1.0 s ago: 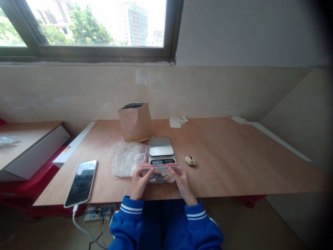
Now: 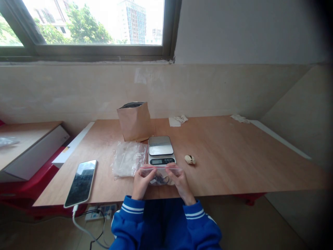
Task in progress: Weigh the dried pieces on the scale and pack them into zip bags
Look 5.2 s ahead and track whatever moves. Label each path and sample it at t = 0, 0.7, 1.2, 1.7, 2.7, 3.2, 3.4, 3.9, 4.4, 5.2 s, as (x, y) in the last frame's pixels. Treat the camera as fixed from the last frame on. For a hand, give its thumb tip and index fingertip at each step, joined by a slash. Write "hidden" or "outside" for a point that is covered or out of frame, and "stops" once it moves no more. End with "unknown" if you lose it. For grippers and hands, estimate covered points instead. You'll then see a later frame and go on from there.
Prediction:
filled clear zip bag: (161, 176) (161, 177) (162, 176) (166, 175) (189, 147) (193, 142) stops
brown paper pouch: (134, 122) (134, 122) (134, 122) (134, 122) (134, 122) (134, 122) (134, 121) (134, 126) (138, 136) (139, 143)
pale round dried piece: (190, 159) (190, 159) (190, 159) (190, 159) (190, 159) (190, 159) (190, 159) (188, 157) (162, 142) (160, 140)
left hand: (157, 171)/(156, 169) (159, 171)/(159, 173) (159, 171)/(158, 174) (162, 169)/(162, 171) (139, 160)/(151, 160) (130, 135)/(109, 128) (134, 135)/(120, 128) (130, 141)/(126, 137) (127, 145)/(126, 139) (126, 145)/(127, 140)
right hand: (167, 170)/(166, 168) (165, 171)/(163, 171) (163, 170)/(162, 170) (164, 169)/(165, 170) (209, 137)/(196, 144) (197, 144)/(201, 140) (198, 150)/(198, 143) (188, 157)/(186, 152) (158, 145)/(158, 136) (131, 146)/(124, 143)

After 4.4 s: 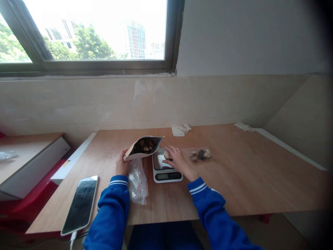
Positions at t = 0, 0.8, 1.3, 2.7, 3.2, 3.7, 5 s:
brown paper pouch: (142, 148) (144, 155) (144, 155) (137, 139) (137, 139) stops
long tan dried piece: hidden hidden hidden (167, 162) (172, 159) (171, 161) (174, 161)
right hand: (163, 158)/(163, 147) (136, 160)/(128, 156) (151, 164)/(139, 163) (163, 164)/(160, 161) (171, 161)/(168, 157) (173, 161)/(171, 158) (172, 161)/(171, 159)

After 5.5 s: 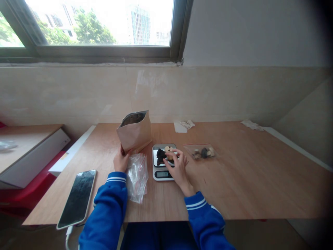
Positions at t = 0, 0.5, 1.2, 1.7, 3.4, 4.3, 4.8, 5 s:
brown paper pouch: (135, 132) (135, 132) (137, 132) (137, 133) (146, 152) stops
right hand: (166, 159)/(167, 154) (180, 157)/(177, 153) (175, 160)/(170, 152) (170, 159)/(167, 153) (138, 155)/(135, 147) (145, 155)/(139, 148) (148, 161)/(142, 153) (148, 164)/(144, 151)

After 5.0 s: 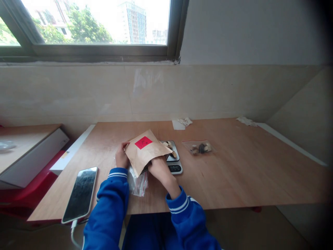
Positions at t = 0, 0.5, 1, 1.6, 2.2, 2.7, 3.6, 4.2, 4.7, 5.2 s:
brown paper pouch: (145, 149) (145, 150) (144, 149) (141, 145) (142, 146) (142, 146) (130, 128) stops
dark dried piece with tan underside: hidden hidden hidden hidden hidden hidden (180, 150) (171, 143) (169, 145) (169, 145)
right hand: (148, 160)/(144, 147) (150, 160)/(143, 148) (149, 159)/(144, 148) (151, 152)/(147, 149) (147, 156)/(142, 152) (153, 153)/(146, 149) (186, 150)/(183, 147) (176, 142)/(174, 142) (186, 154)/(182, 154) (186, 158)/(182, 158)

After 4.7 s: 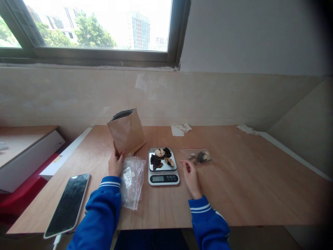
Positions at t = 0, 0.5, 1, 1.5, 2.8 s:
dark flat dried piece: (157, 165) (157, 165) (157, 165) (158, 168) (192, 176)
right hand: (184, 163)/(180, 163) (184, 168)/(180, 167) (179, 168)/(175, 164) (157, 168)/(157, 164) (191, 178)/(189, 176)

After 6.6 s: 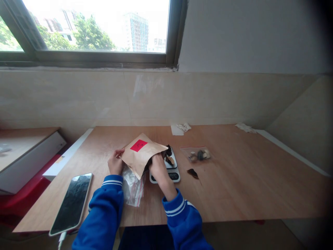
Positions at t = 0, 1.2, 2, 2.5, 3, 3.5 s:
brown paper pouch: (142, 153) (122, 132) (125, 132) stops
dark dried piece with tan underside: (169, 151) (169, 151) (169, 151) (169, 151) (168, 150) (195, 160)
right hand: (149, 157)/(143, 147) (169, 171)/(168, 172) (173, 167)/(168, 166) (182, 171)/(178, 171) (170, 147)/(170, 142) (198, 158)/(196, 155)

